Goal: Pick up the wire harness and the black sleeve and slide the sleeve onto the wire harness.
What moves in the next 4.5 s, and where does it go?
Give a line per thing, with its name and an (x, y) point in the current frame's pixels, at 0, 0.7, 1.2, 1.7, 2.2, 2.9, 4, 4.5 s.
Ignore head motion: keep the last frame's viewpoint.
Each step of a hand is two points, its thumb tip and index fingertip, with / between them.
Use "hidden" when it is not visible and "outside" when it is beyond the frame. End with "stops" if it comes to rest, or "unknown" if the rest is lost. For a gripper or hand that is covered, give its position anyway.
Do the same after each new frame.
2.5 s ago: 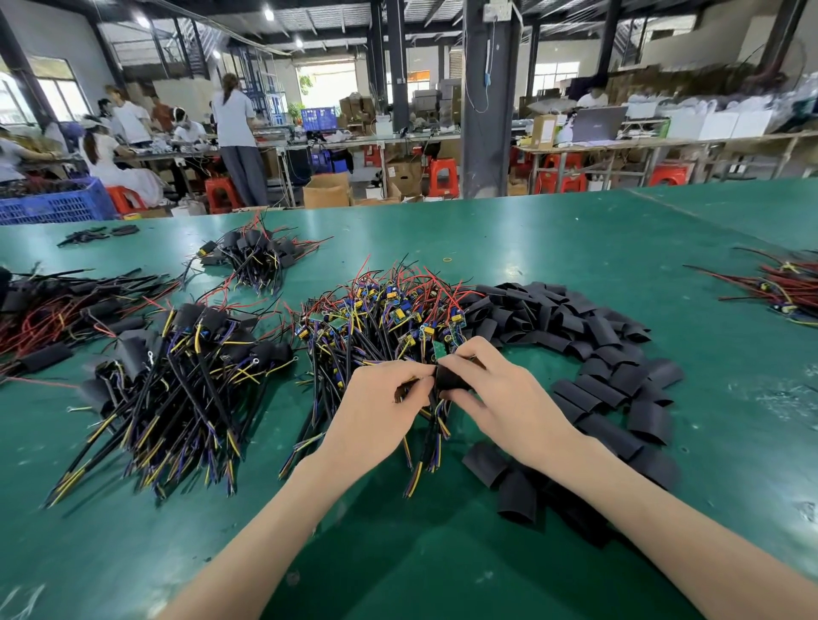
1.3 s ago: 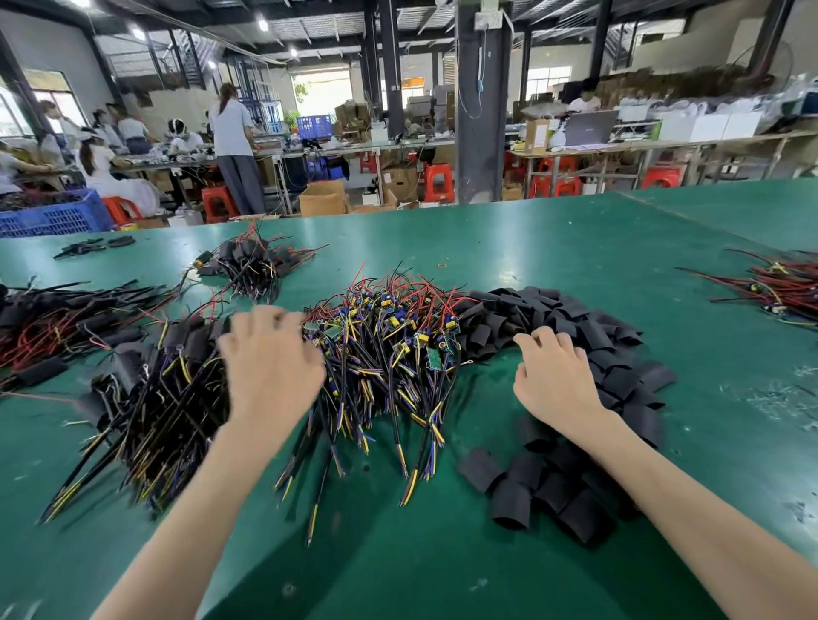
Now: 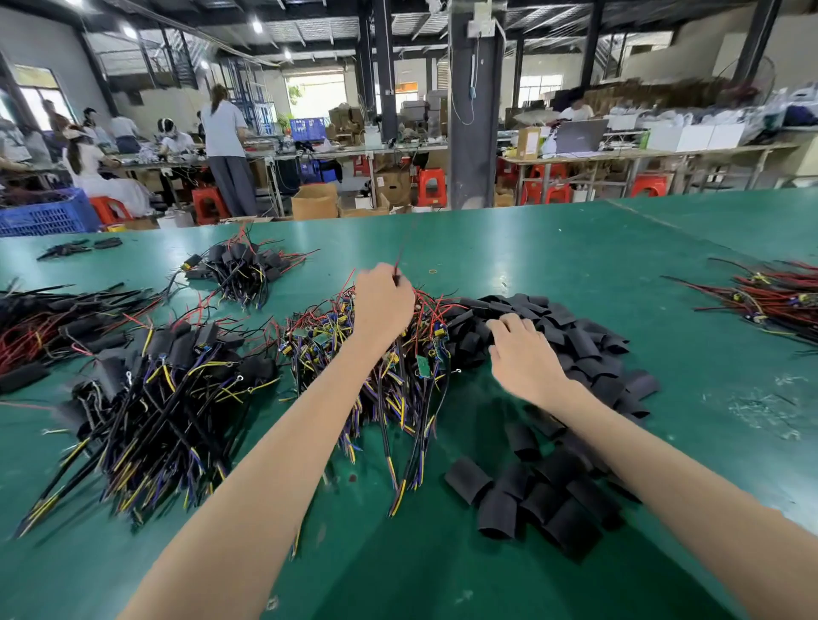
wire harness with coloured leads: (390, 307) (359, 351) (368, 370) (379, 367) (391, 379) (405, 388) (408, 390) (405, 395)
black sleeve: hidden hidden (497, 369) (487, 368) (474, 372) (462, 372) (445, 392) (439, 399)
left hand: (397, 274)/(400, 284) (370, 345)/(373, 344) (368, 369)/(386, 355) (373, 369)/(390, 359) (391, 382)/(402, 370) (415, 394)/(411, 367) (413, 392)/(417, 378) (418, 397)/(422, 394)
right hand: (493, 346)/(491, 325) (499, 347)/(507, 334) (487, 379)/(495, 359) (473, 384)/(476, 353) (461, 390)/(462, 356) (455, 385)/(452, 350) (446, 406)/(431, 367) (436, 409)/(423, 370)

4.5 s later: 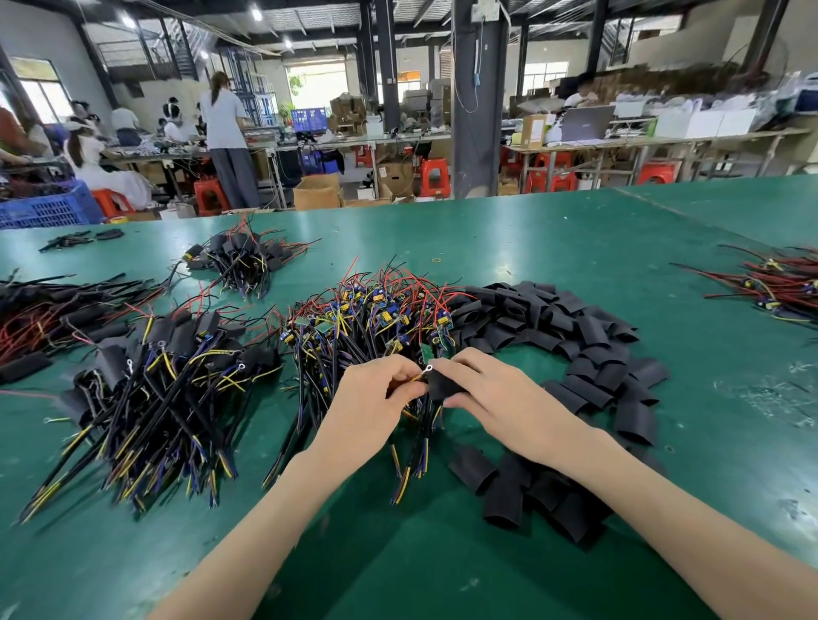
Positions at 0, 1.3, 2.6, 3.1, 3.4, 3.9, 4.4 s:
wire harness with coloured leads: (409, 381) (176, 373) (184, 373) stops
black sleeve: (444, 385) (182, 320) (194, 318) stops
wire harness with coloured leads: hidden hidden (371, 265) (355, 293) (377, 344) (391, 356) (386, 353)
black sleeve: hidden hidden (485, 372) (490, 349) stops
left hand: (422, 384)/(426, 381) (208, 351)/(190, 320) (357, 222)/(380, 198) (421, 273)/(425, 272) (386, 342)/(391, 346) (391, 355)/(399, 353) (389, 348)/(402, 355)
right hand: (440, 395)/(427, 356) (553, 351)/(546, 320) (494, 381)/(476, 367) (489, 363)/(473, 336) (490, 369)/(471, 344) stops

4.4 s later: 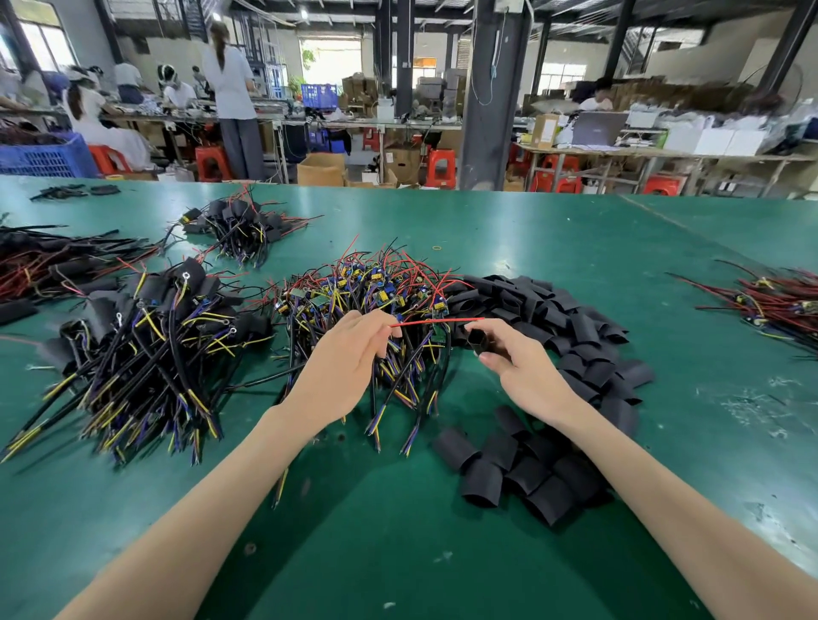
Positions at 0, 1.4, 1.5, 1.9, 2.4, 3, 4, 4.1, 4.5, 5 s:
wire harness with coloured leads: (380, 329) (403, 348) (408, 348) (408, 346) (412, 348) (413, 351) (417, 356) stops
black sleeve: (479, 339) (458, 342) (461, 338) (455, 347) (452, 350) (452, 358) stops
left hand: (384, 323)/(396, 333) (416, 344)/(414, 330) (402, 339)/(400, 361) (405, 347)/(413, 342) (410, 350)/(420, 343) (412, 352)/(418, 343) (419, 360)/(422, 354) (419, 364)/(424, 357) (418, 365)/(425, 360) (424, 364)/(431, 353)
right hand: (482, 357)/(464, 330) (469, 367)/(441, 333) (475, 364)/(443, 330) (458, 359)/(441, 332) (445, 359)/(438, 329) (440, 366)/(430, 335) (436, 372)/(430, 331) (435, 373)/(427, 332) (432, 375)/(424, 332) (439, 373)/(430, 333)

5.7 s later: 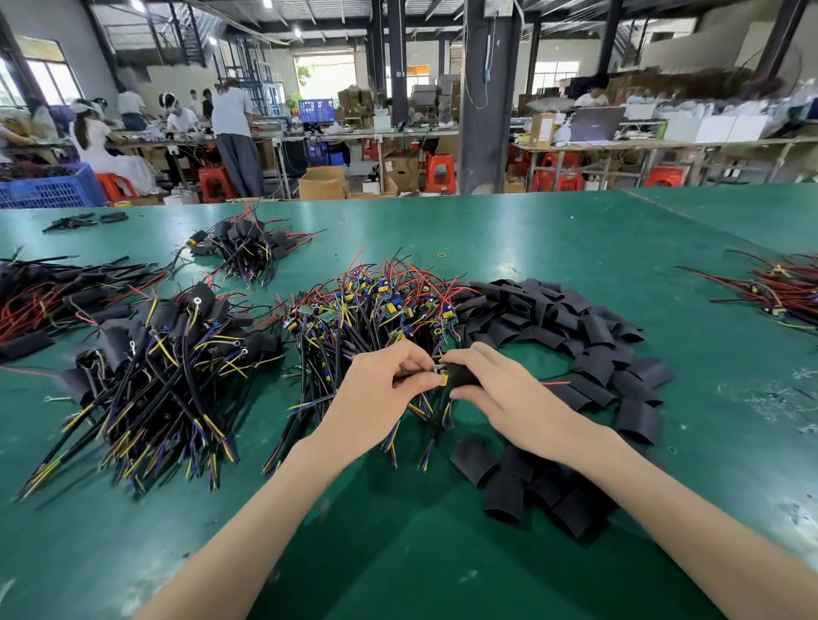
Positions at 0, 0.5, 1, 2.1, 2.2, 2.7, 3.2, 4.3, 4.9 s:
wire harness with coloured leads: (431, 375) (422, 375) (419, 374) (252, 307) (212, 306) (163, 352) (156, 349) stops
black sleeve: (460, 376) (454, 379) (453, 377) (290, 254) (238, 250) (167, 298) stops
wire harness with coloured leads: hidden hidden hidden hidden hidden hidden (423, 333) (373, 311) (369, 313)
black sleeve: hidden hidden hidden hidden hidden hidden (583, 337) (510, 338) (483, 357)
left hand: (438, 378)/(435, 371) (440, 380)/(437, 380) (435, 376)/(440, 369) (276, 275)/(275, 245) (220, 278)/(217, 244) (202, 335)/(191, 299) (445, 323)/(421, 329) (375, 313)/(380, 314) (369, 315)/(375, 314)
right hand: (451, 384)/(440, 352) (447, 392)/(439, 360) (442, 389)/(440, 359) (571, 345)/(577, 319) (571, 347)/(581, 320) (571, 339)/(583, 335) (580, 350)/(585, 341) (500, 353)/(504, 323) (472, 375)/(471, 338)

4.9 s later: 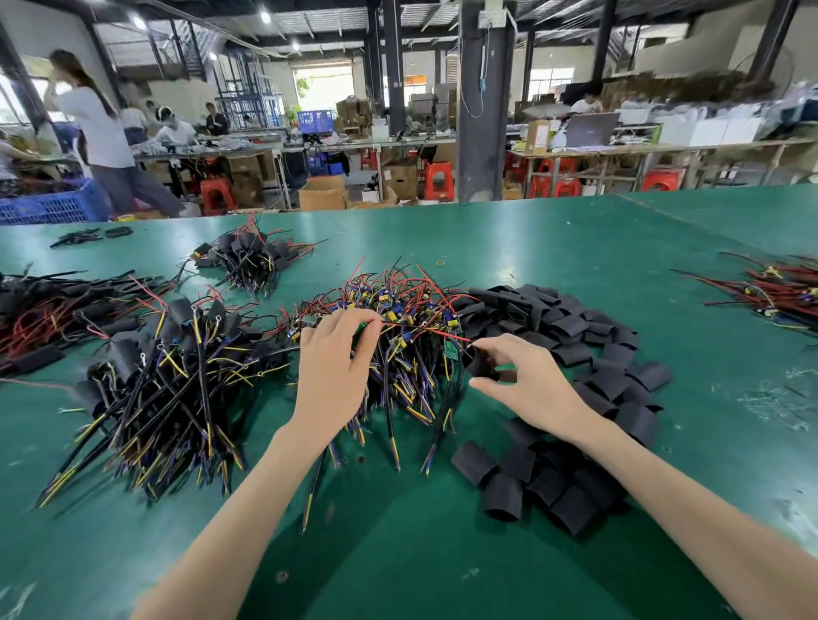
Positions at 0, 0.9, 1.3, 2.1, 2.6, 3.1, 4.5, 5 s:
wire harness with coloured leads: (371, 322) (403, 356) (418, 366) (412, 345) (405, 342) (404, 363) (410, 369) (406, 376)
black sleeve: (482, 363) (469, 367) (467, 363) (494, 343) (499, 337) (480, 344) (479, 354) (477, 359)
left hand: (371, 324)/(376, 323) (426, 370)/(428, 346) (421, 376)/(429, 349) (408, 360)/(430, 329) (395, 359)/(417, 325) (416, 359)/(408, 371) (424, 362)/(434, 373) (419, 368)/(425, 379)
right hand: (471, 381)/(470, 345) (463, 384)/(457, 346) (459, 378)/(454, 338) (485, 354)/(492, 327) (489, 350)/(496, 316) (473, 363)/(474, 326) (470, 373)/(465, 332) (472, 379)/(460, 338)

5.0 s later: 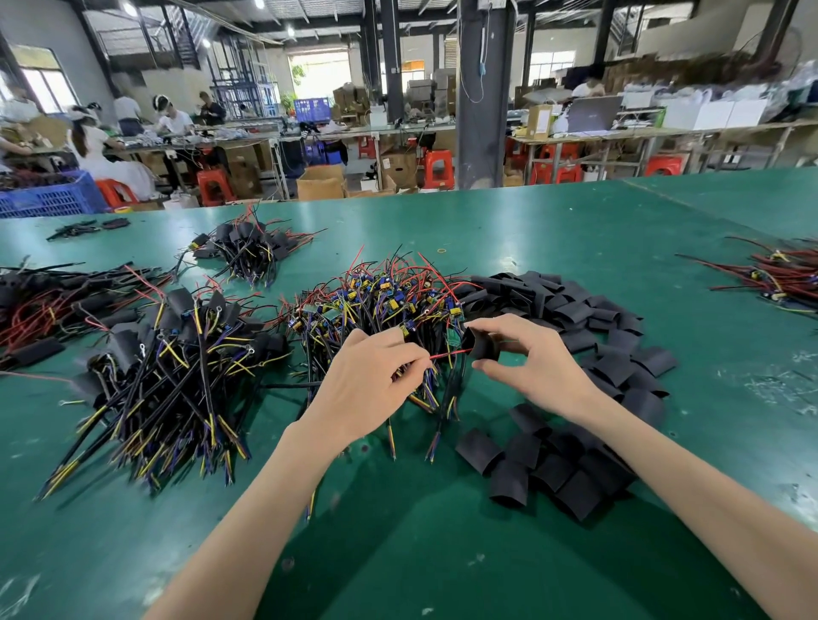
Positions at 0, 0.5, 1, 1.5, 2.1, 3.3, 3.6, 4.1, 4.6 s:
wire harness with coloured leads: (409, 363) (411, 363) (403, 365) (415, 357) (426, 356) (432, 367) (431, 364) stops
black sleeve: (481, 345) (448, 367) (475, 343) (490, 339) (472, 360) (473, 370) (472, 369) (468, 369) (462, 371)
left hand: (422, 355)/(428, 366) (430, 362)/(433, 354) (422, 371)/(420, 364) (409, 351)/(419, 348) (419, 361)/(425, 346) (435, 368)/(444, 354) (436, 365)/(440, 348) (436, 369)/(441, 348) (430, 372)/(438, 347)
right hand: (475, 366)/(463, 325) (453, 389)/(438, 350) (465, 356)/(465, 318) (478, 351)/(475, 321) (462, 374)/(450, 334) (457, 382)/(445, 347) (456, 376)/(446, 341) (454, 380)/(446, 345) (449, 384)/(442, 349)

